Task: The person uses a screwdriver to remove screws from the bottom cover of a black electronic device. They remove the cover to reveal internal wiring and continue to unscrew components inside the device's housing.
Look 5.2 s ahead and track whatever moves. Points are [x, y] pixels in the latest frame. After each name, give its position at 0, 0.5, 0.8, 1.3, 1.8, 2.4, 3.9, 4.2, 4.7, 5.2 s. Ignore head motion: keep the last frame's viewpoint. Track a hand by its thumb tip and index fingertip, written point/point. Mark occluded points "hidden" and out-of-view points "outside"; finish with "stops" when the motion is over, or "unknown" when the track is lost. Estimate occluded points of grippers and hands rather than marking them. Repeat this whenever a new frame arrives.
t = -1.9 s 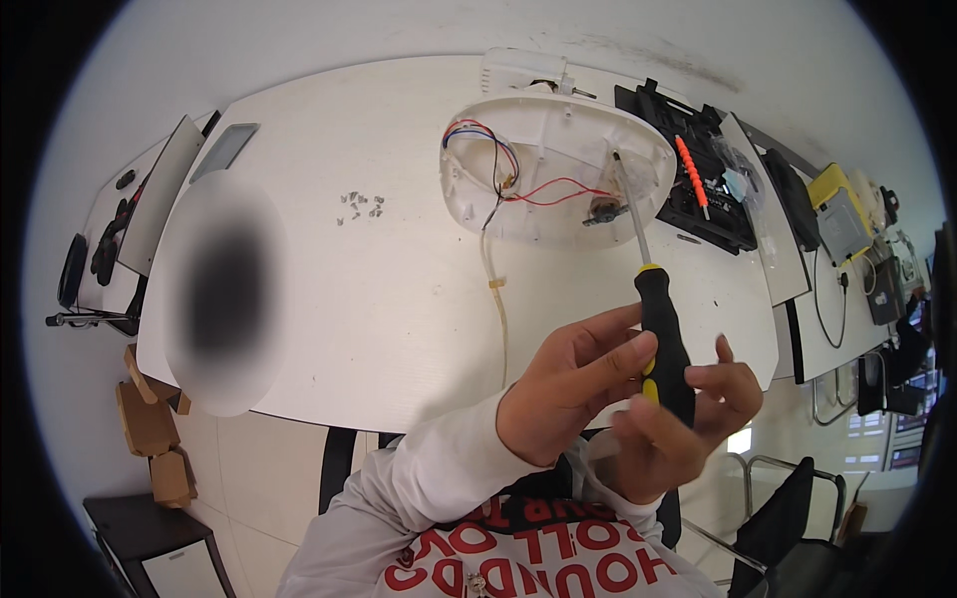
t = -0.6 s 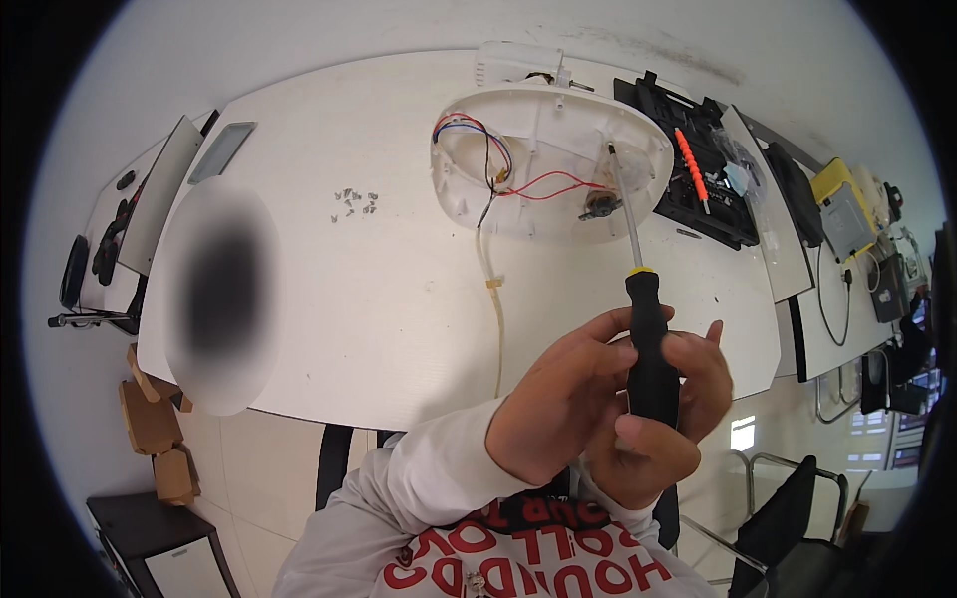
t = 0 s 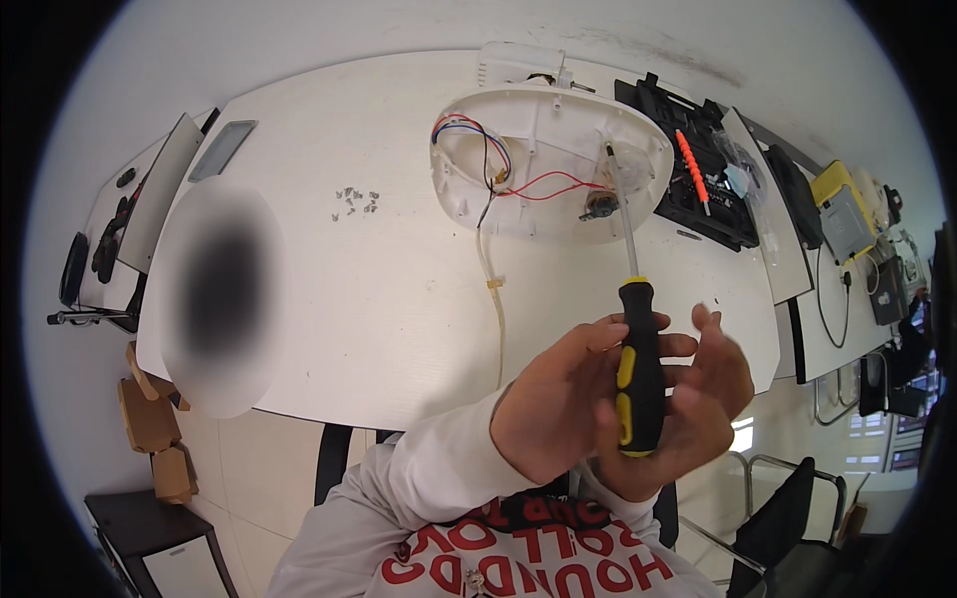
black and yellow screwdriver: [637, 302] [636, 294] [630, 291] [658, 294] [681, 294] [718, 331] [740, 335] [726, 330] stops
left hand: [617, 324]/[666, 321] [613, 298]/[669, 326] [594, 283]/[667, 300] [627, 299]/[651, 283] [592, 203]/[606, 166] [590, 149]/[605, 143] [583, 146]/[606, 141] stops
right hand: [590, 395]/[669, 394] [580, 413]/[695, 401] [578, 402]/[625, 407] [622, 389]/[657, 393] [671, 370]/[716, 380] [700, 406]/[737, 440] [739, 389]/[772, 404] [733, 395]/[769, 405] [729, 388]/[766, 399] [735, 388]/[768, 394]

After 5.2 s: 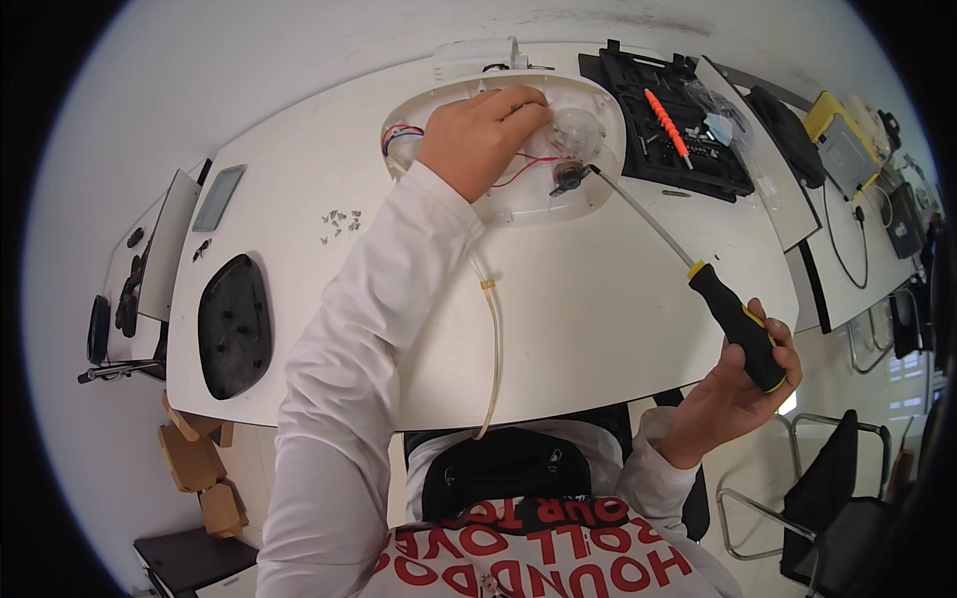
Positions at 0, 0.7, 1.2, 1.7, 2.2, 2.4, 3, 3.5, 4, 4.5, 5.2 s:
black and yellow screwdriver: [707, 283] [704, 277] [715, 270] [749, 280] [759, 273] [751, 271] [732, 264] [732, 259] [735, 264] [741, 271] [739, 279]
left hand: [527, 124]/[545, 111] [536, 132]/[539, 115] [373, 232]/[373, 224] [427, 329]/[443, 316] [501, 449]/[532, 427] [524, 451]/[552, 433] [527, 447]/[552, 436] [507, 440]/[507, 438] [516, 443]/[536, 435] [531, 456]/[563, 445] [557, 444]/[575, 445]
right hand: [734, 346]/[774, 348] [735, 335]/[775, 335] [759, 332]/[783, 319] [783, 349]/[804, 339] [795, 351]/[810, 336] [792, 351]/[808, 336] [775, 333]/[790, 319] [773, 326]/[781, 312] [775, 331]/[786, 317] [778, 342]/[796, 330] [771, 337]/[793, 325]

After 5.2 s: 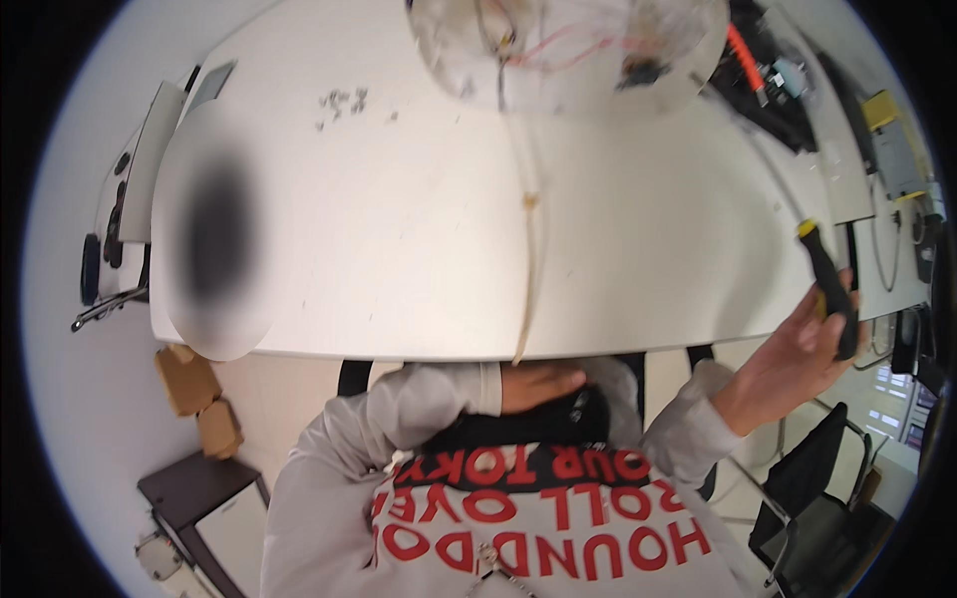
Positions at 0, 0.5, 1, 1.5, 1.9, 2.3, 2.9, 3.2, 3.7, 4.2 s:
left hand: [579, 381]/[594, 381] [626, 393]/[632, 411] [621, 401]/[633, 410] [605, 434]/[636, 411] [125, 500]/[84, 348] unknown

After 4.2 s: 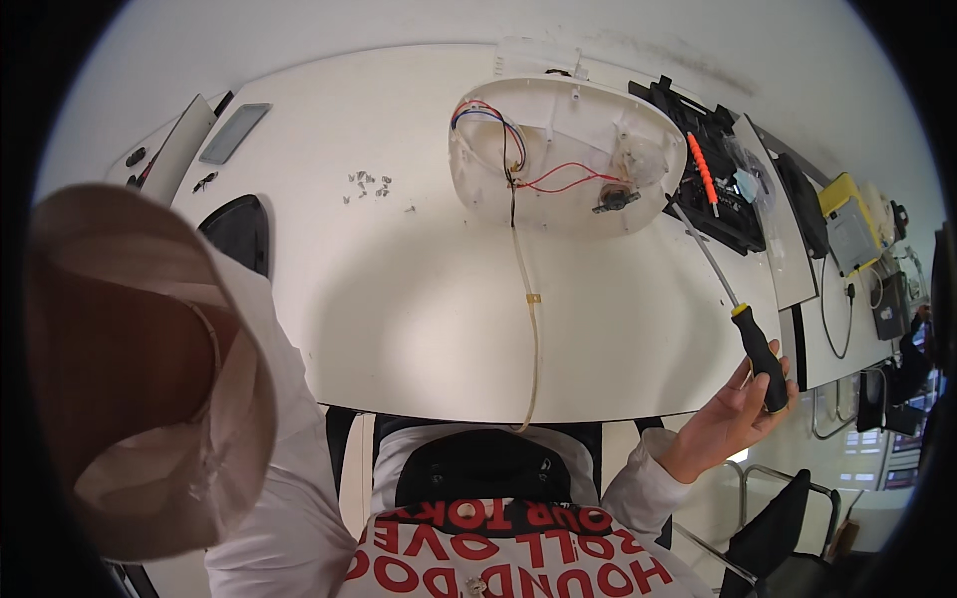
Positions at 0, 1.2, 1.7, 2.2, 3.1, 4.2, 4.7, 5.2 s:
black and yellow screwdriver: [745, 320] [736, 314] [729, 323] [714, 315] [656, 321] [659, 315] [675, 310] [671, 309]
right hand: [769, 381]/[789, 375] [760, 383]/[785, 382] [744, 382]/[770, 389] [729, 368]/[758, 378] [606, 404]/[658, 412] [593, 409]/[642, 416] [630, 400]/[679, 405] [619, 401]/[653, 407]

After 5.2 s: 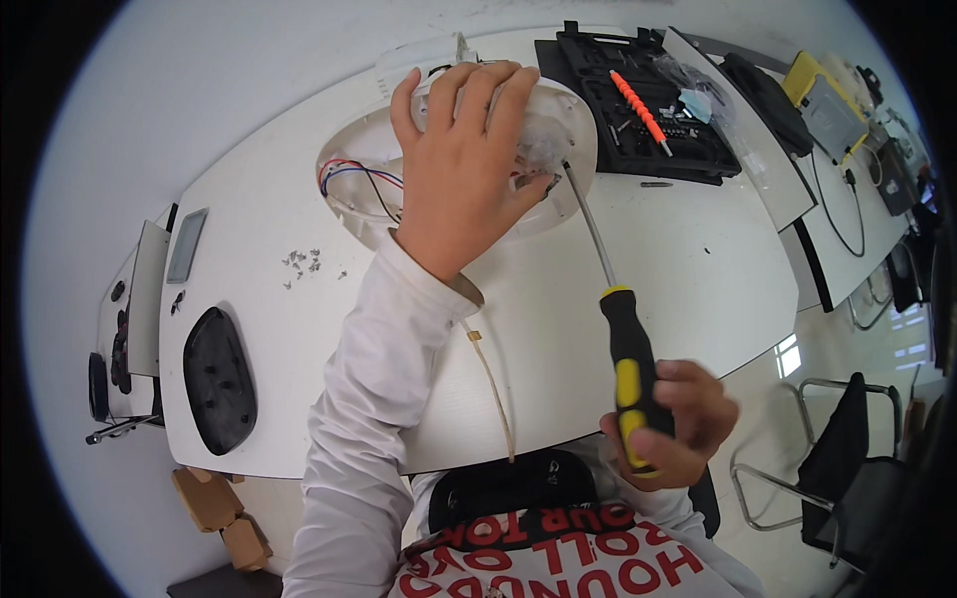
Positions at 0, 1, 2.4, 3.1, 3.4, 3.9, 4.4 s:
black and yellow screwdriver: [619, 309] [611, 311] [645, 302] [646, 298] [646, 300] [646, 301] [653, 297]
left hand: [533, 172]/[539, 77] [529, 173]/[533, 76] [546, 181]/[577, 137] [544, 166]/[561, 161] [542, 165]/[569, 155] [534, 163]/[569, 143] [540, 165]/[563, 157]
right hand: [585, 427]/[611, 440] [592, 446]/[600, 445] [619, 439]/[649, 436] [619, 422]/[663, 441] [612, 422]/[672, 424] [624, 423]/[678, 423] [627, 438]/[681, 437]

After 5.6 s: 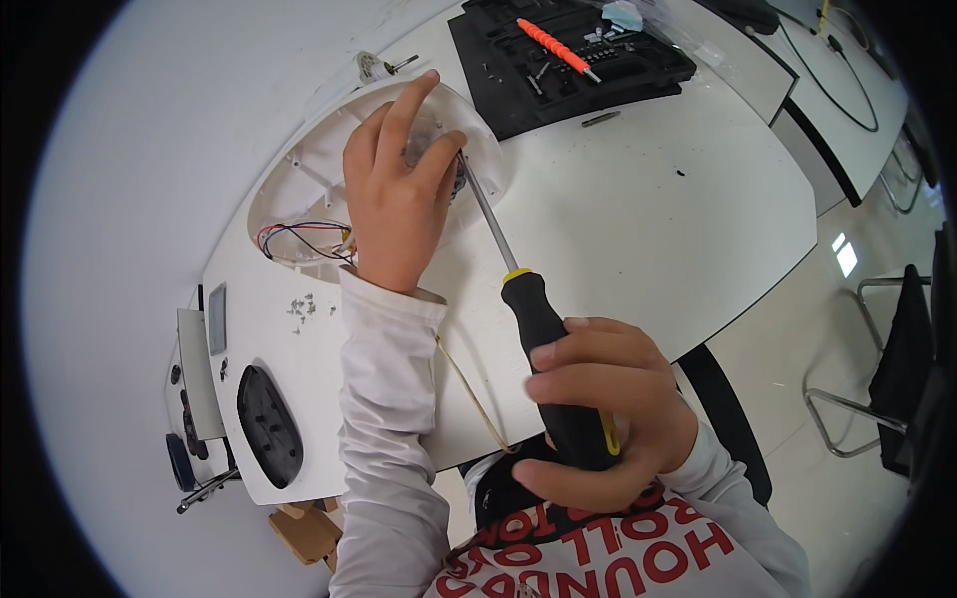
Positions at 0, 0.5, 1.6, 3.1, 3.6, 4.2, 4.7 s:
black and yellow screwdriver: [525, 295] [550, 277] [656, 320] [577, 270] [575, 273] [566, 279] [638, 279]
left hand: [437, 154]/[455, 139] [441, 155]/[452, 142] [438, 161]/[430, 151] [391, 378]/[387, 395] [414, 376]/[407, 392] [417, 378]/[407, 393] [419, 387]/[407, 399]
right hand: [529, 451]/[526, 475] [576, 445]/[600, 430] [681, 464]/[803, 458] [623, 278]/[629, 266] [618, 277]/[622, 270] [612, 294]/[616, 273] [676, 356]/[707, 286]

